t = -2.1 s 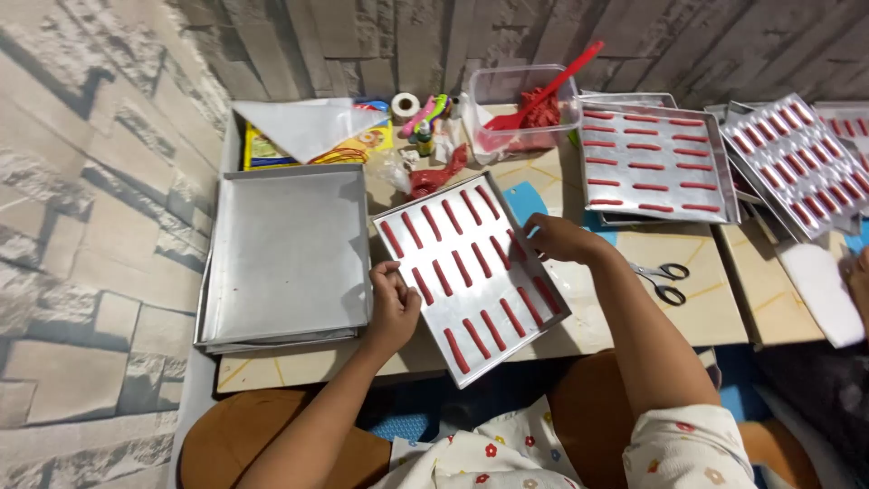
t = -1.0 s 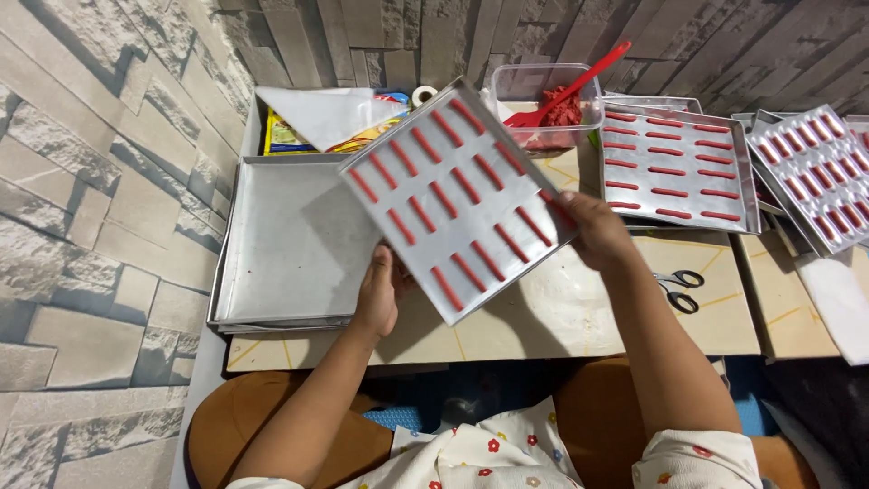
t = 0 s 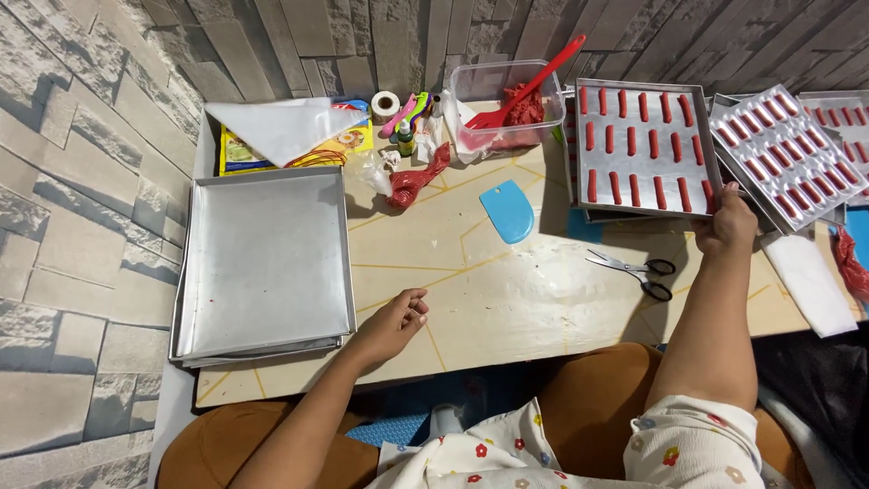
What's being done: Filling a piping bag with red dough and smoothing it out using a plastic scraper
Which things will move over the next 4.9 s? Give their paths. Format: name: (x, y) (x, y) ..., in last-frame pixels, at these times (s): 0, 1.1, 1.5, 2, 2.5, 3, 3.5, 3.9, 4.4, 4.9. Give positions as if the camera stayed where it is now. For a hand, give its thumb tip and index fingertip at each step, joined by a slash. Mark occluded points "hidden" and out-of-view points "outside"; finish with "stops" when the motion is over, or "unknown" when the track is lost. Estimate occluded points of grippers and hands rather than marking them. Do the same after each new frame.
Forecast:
empty metal baking tray: (266, 262) (266, 262) (266, 262) (281, 255) (289, 249) (302, 228) (480, 264) (485, 285) (467, 283) (451, 285)
left hand: (423, 319)/(425, 293) (415, 307)/(421, 277) (235, 280)/(200, 259) (229, 277)/(196, 267) (204, 284)/(196, 252) (204, 276)/(193, 243) (400, 300)/(392, 273) (424, 312)/(411, 290) (396, 300)/(376, 270) (393, 300)/(374, 267)
right hand: (732, 181)/(718, 188) (619, 177)/(624, 160) (450, 326)/(444, 306) (454, 329)/(446, 306) (452, 324)/(446, 304) (478, 276)/(475, 260) (550, 196)/(540, 204) (528, 234)/(536, 215) (471, 206)/(469, 187) (430, 153)/(432, 146)

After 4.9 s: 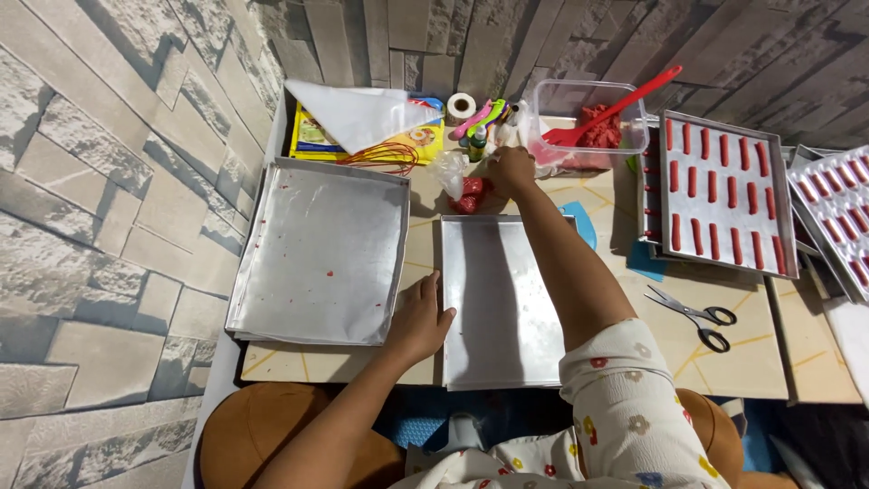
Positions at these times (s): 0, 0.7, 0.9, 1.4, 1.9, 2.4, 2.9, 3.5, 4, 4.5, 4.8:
empty metal baking tray: (505, 302) (519, 300) (521, 302) (518, 301) (514, 298) (517, 297) (515, 298) (518, 298) (523, 307) stops
crumpled white wiping tissue: (500, 144) (532, 241) (541, 262) (527, 260) (466, 242) (465, 355) (518, 265) (540, 242) (566, 308) (501, 365) (457, 369)
left hand: (451, 309)/(433, 271) (460, 313)/(443, 276) (461, 314)/(444, 276) (456, 316)/(443, 277) (445, 310)/(442, 279) (447, 308)/(439, 276) (446, 309)/(439, 277) (448, 308)/(442, 278) (448, 311)/(446, 285) stops
right hand: (491, 161)/(493, 154) (549, 240)/(548, 236) (556, 265)/(555, 243) (535, 272)/(533, 267) (468, 248)/(458, 238) (475, 364)/(461, 361) (530, 279)/(516, 270) (551, 252)/(541, 246) (582, 335)/(572, 323) (503, 372)/(497, 360) (461, 368)/(447, 359)

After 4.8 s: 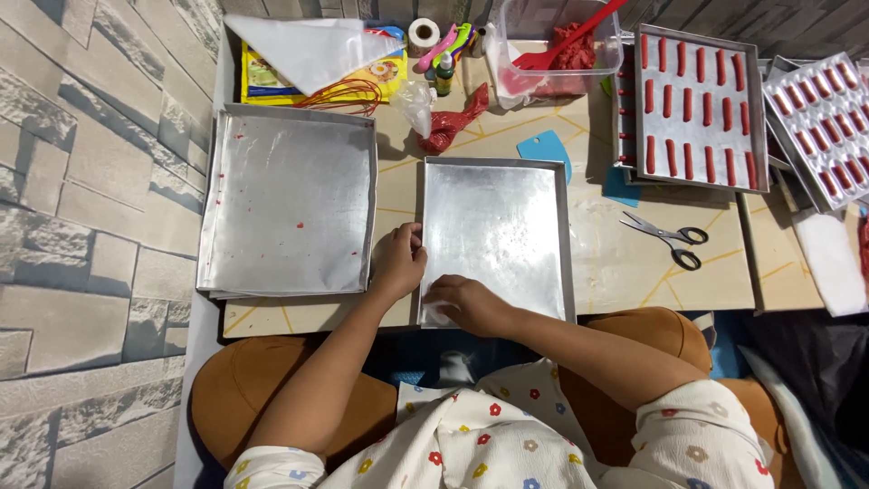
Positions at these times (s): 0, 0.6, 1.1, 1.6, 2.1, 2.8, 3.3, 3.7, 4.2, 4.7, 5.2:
crumpled white wiping tissue: (434, 310) (457, 302) (460, 298) (478, 103) (462, 85) stops
piping bag of red dough: (447, 125) (447, 125) (447, 125) (447, 125) (447, 125) (447, 125) (463, 122) (533, 171) (499, 217) (478, 227) (481, 230)
left hand: (421, 253)/(417, 231) (420, 247)/(418, 226) (416, 245)/(413, 223) (415, 246)/(410, 226) (416, 244)/(411, 225) (429, 194)/(410, 162) (450, 108)/(458, 125) (530, 216)/(534, 211) (480, 296)/(500, 282) (476, 276)/(478, 277) (459, 275)/(465, 297)
right hand: (438, 308)/(424, 300) (477, 313)/(460, 316) (468, 303)/(470, 303) (470, 103)/(472, 99) (483, 110)/(477, 85) (548, 198)/(542, 183) (521, 189)/(500, 203) (569, 151)/(515, 160) (481, 235)/(485, 186) (451, 243)/(463, 229) (453, 246)/(459, 213)

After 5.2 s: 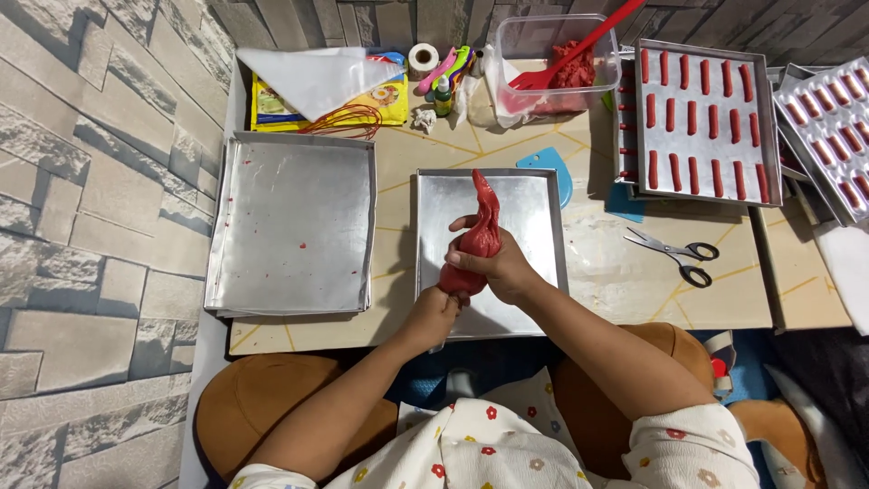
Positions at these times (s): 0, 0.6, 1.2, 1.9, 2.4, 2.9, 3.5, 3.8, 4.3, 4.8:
left hand: (456, 289)/(462, 311) (461, 298)/(463, 321) (462, 294)/(467, 316) (469, 287)/(473, 311) (467, 303)/(469, 328) (468, 310)/(464, 335) (462, 297)/(467, 320) (459, 291)/(468, 309) (463, 296)/(472, 317) (472, 302)/(478, 323)
right hand: (446, 261)/(453, 228) (450, 239)/(462, 250) (462, 234)/(459, 222) (466, 238)/(455, 239) (466, 234)/(470, 239) (466, 239)/(477, 232) (461, 252)/(462, 235) (441, 279)/(444, 233) (446, 276)/(454, 263) (444, 255)/(456, 258)

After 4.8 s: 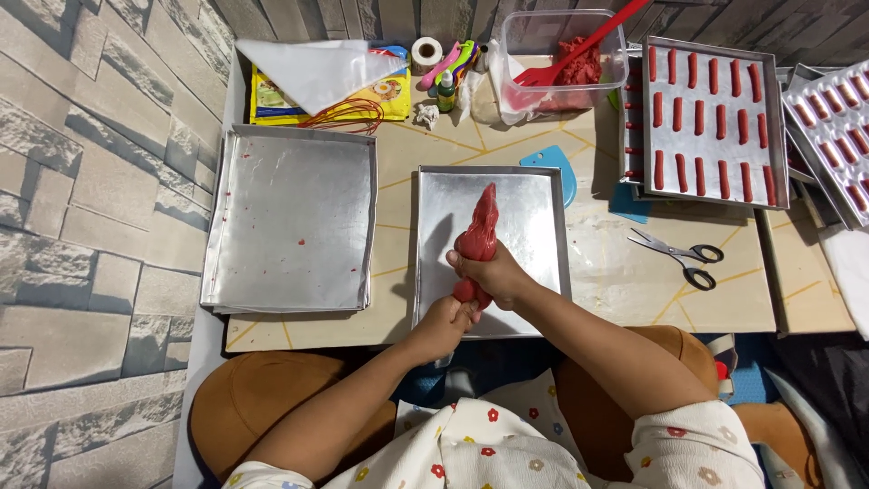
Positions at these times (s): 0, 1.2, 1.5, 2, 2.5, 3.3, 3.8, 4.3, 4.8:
piping bag of red dough: (477, 244) (485, 239) (489, 240) (469, 233) (465, 233) (477, 232) (480, 235) (478, 226) (483, 227)
left hand: (473, 303)/(479, 324) (469, 310)/(476, 326) (472, 315)/(478, 332) (462, 297)/(468, 318) (463, 307)/(472, 323) (464, 306)/(474, 321) (467, 309)/(475, 323) (465, 301)/(474, 313) (459, 277)/(478, 277)
right hand: (446, 256)/(457, 259) (451, 242)/(466, 243) (461, 229)/(474, 237) (441, 281)/(443, 240) (443, 270)/(448, 251) (448, 252)/(465, 253) (445, 247)/(464, 249) (443, 257)/(454, 246) (465, 233)/(460, 213)

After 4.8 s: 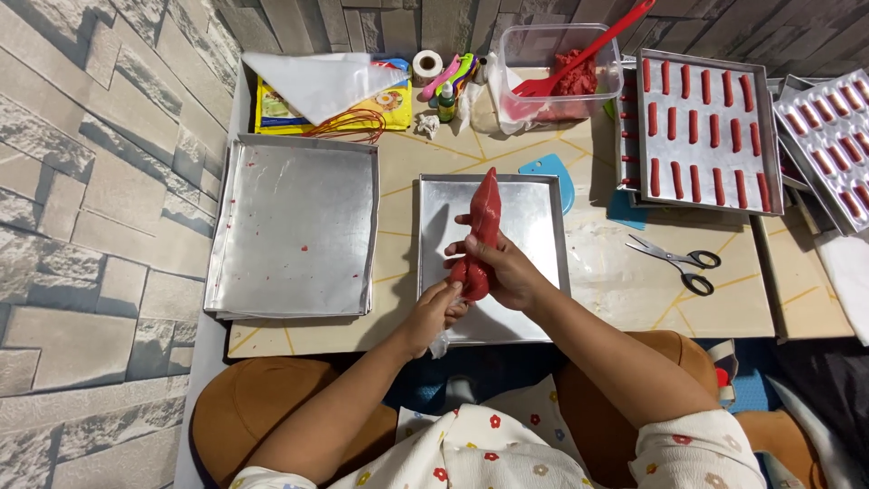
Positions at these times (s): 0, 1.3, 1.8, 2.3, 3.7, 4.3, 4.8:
piping bag of red dough: (482, 234) (470, 239) (479, 241) (472, 243) (461, 248) stops
left hand: (459, 283)/(477, 284) (456, 296)/(454, 322) (467, 303)/(470, 321) (459, 287)/(465, 302) (454, 277)/(460, 294) (472, 300)/(474, 322) (472, 300)/(467, 326)
right hand: (465, 239)/(459, 220) (445, 277)/(451, 266) (449, 255)/(464, 255) (451, 261)/(455, 242) (444, 274)/(443, 279) (445, 271)/(453, 271) (446, 280)/(456, 269)

